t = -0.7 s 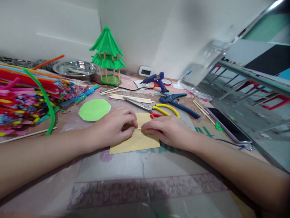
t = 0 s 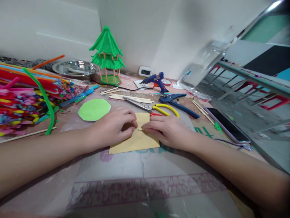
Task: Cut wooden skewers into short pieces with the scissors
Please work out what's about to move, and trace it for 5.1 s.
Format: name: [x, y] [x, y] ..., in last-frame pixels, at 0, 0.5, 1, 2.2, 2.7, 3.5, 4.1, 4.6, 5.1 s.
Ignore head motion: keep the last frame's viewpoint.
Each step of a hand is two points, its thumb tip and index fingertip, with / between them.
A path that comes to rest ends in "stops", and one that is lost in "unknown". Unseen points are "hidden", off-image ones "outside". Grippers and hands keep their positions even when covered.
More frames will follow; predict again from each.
scissors with red and yellow handles: [150, 108] [150, 108] [150, 108] [150, 108] [149, 108] [151, 114] [151, 112] [151, 113] [155, 112]
short wooden skewer piece: [142, 129] [144, 123] [145, 124] [106, 81] [112, 89] hidden hidden hidden hidden
left hand: [132, 127]/[135, 128] [132, 127]/[136, 128] [139, 125]/[139, 125] [102, 84]/[99, 89] [108, 93]/[108, 94] [116, 99]/[117, 102] [116, 99]/[118, 101] [116, 99]/[118, 102] [123, 97]/[122, 99]
right hand: [146, 131]/[143, 132] [148, 125]/[145, 127] [147, 121]/[145, 127] [154, 109]/[150, 107] [151, 112]/[148, 110] [161, 116]/[149, 112] [158, 114]/[150, 112] [158, 114]/[150, 112] [158, 107]/[153, 103]

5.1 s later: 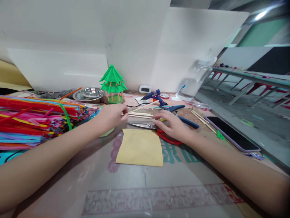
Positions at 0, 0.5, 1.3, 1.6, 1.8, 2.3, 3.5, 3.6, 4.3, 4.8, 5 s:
scissors with red and yellow handles: [151, 126] [151, 126] [151, 126] [151, 126] [151, 126] [152, 126] [158, 123] [158, 123] [156, 125] stops
long wooden skewer: [135, 111] [149, 124] [147, 132] [149, 133] [149, 134] [140, 119] [137, 108] [140, 111] [142, 112] stops
left hand: [126, 115]/[125, 116] [145, 132]/[148, 136] [152, 138]/[153, 139] [154, 140]/[151, 145] [155, 140]/[152, 145] [145, 124]/[148, 118] [142, 110]/[140, 96] [142, 112]/[140, 96] [142, 115]/[130, 91] [142, 115]/[134, 92] [141, 116]/[135, 93]
right hand: [155, 121]/[152, 118] [166, 109]/[162, 114] [157, 118]/[156, 120] [156, 124]/[154, 125] [156, 124]/[153, 122] [172, 133]/[155, 121] [161, 140]/[150, 126] unknown

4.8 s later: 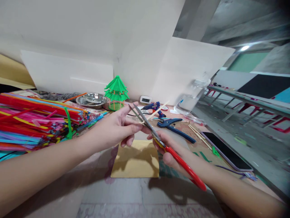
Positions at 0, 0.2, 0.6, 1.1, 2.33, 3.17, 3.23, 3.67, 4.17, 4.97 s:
scissors with red and yellow handles: [157, 137] [157, 137] [157, 137] [159, 135] hidden [156, 154] [156, 153] [157, 156] [154, 154] [142, 141]
long wooden skewer: [144, 122] [144, 123] [141, 123] [142, 121] [142, 143] [138, 141] [137, 140] [130, 168] [125, 155] [120, 146]
yellow sandpaper sheet: [136, 158] [136, 158] [136, 158] [136, 158] [136, 158] [136, 158] [136, 158] [136, 158] [125, 168] [123, 164]
left hand: [145, 127]/[138, 103] [144, 127]/[138, 104] [144, 125]/[142, 107] [140, 124]/[138, 130] [142, 152]/[159, 120] [140, 146]/[156, 129] [139, 144]/[155, 128] [141, 155]/[159, 134] [140, 150]/[158, 132] [140, 146]/[155, 138]
right hand: [159, 159]/[148, 139] [162, 158]/[148, 139] [159, 153]/[151, 144] [157, 146]/[155, 143] unknown

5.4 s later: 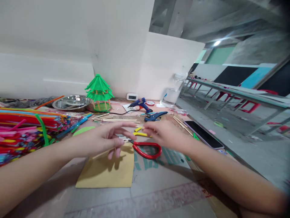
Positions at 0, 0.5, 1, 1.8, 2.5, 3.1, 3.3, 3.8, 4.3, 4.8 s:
scissors with red and yellow handles: [130, 139] [130, 139] [128, 138] [132, 129] stops
long wooden skewer: [108, 151] [115, 140] [120, 140] [144, 136] [137, 143] [137, 139] [138, 135] [137, 146] [141, 128] [139, 132]
yellow sandpaper sheet: [109, 165] [109, 165] [109, 165] [121, 153] [123, 152] stops
left hand: [127, 143]/[136, 128] [125, 129]/[123, 124] [122, 123]/[120, 120] [130, 135]/[130, 134] [128, 159]/[128, 145] stops
right hand: [145, 128]/[147, 133] [160, 115]/[160, 116] [144, 143]/[134, 136] [140, 136]/[133, 141] [131, 145]/[133, 151] [133, 141]/[134, 147] [133, 141]/[135, 147] [132, 148]/[133, 153] [139, 126]/[141, 129] [137, 130]/[138, 133]

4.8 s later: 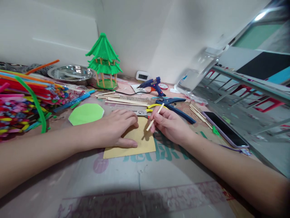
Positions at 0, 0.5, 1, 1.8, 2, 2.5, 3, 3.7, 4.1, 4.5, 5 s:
left hand: [137, 145]/[136, 129] [136, 145]/[135, 129] [137, 147]/[136, 129] [137, 146]/[136, 128] [136, 145]/[137, 131] [137, 146]/[137, 131] [136, 145]/[138, 131] [136, 145]/[138, 130] [139, 129]/[138, 129] [145, 132]/[141, 130] [139, 128]/[140, 130]
right hand: [154, 115]/[153, 118] [148, 119]/[146, 119] [144, 122]/[149, 122] [145, 124]/[148, 129] [146, 122]/[147, 126] [146, 118]/[148, 124] [145, 122]/[146, 127] [147, 119]/[148, 124] [155, 110]/[153, 119] [152, 114]/[150, 120] [149, 114]/[154, 121]

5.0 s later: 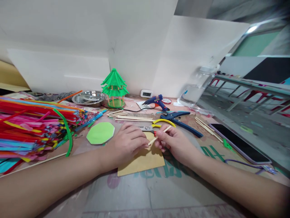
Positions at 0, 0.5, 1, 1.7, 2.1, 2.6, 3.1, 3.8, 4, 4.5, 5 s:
scissors with red and yellow handles: [148, 128] [148, 128] [148, 128] [148, 128] [148, 128] [148, 128] [148, 128] [149, 128] [149, 128] [168, 111] [162, 130]
long wooden skewer: [159, 135] [158, 135] [158, 135] [158, 135] [157, 134] [157, 134] [159, 133] [143, 131] [142, 131] [139, 129] [139, 128]
left hand: [146, 144]/[147, 146] [149, 148]/[145, 150] [148, 147]/[146, 148] [146, 146]/[145, 149] [147, 143]/[145, 143] [144, 142]/[144, 142] [140, 140]/[144, 139] [142, 133]/[145, 133] [142, 132]/[145, 132] [140, 130]/[143, 129] [137, 131]/[143, 129]
right hand: [154, 131]/[160, 137] [153, 133]/[157, 137] [154, 131]/[157, 136] [153, 132]/[156, 136] [154, 130]/[157, 134] [153, 130]/[156, 134] [157, 130]/[157, 133] [163, 132]/[155, 125] [162, 133]/[151, 126] [166, 125]/[166, 112] [159, 136]/[160, 126]

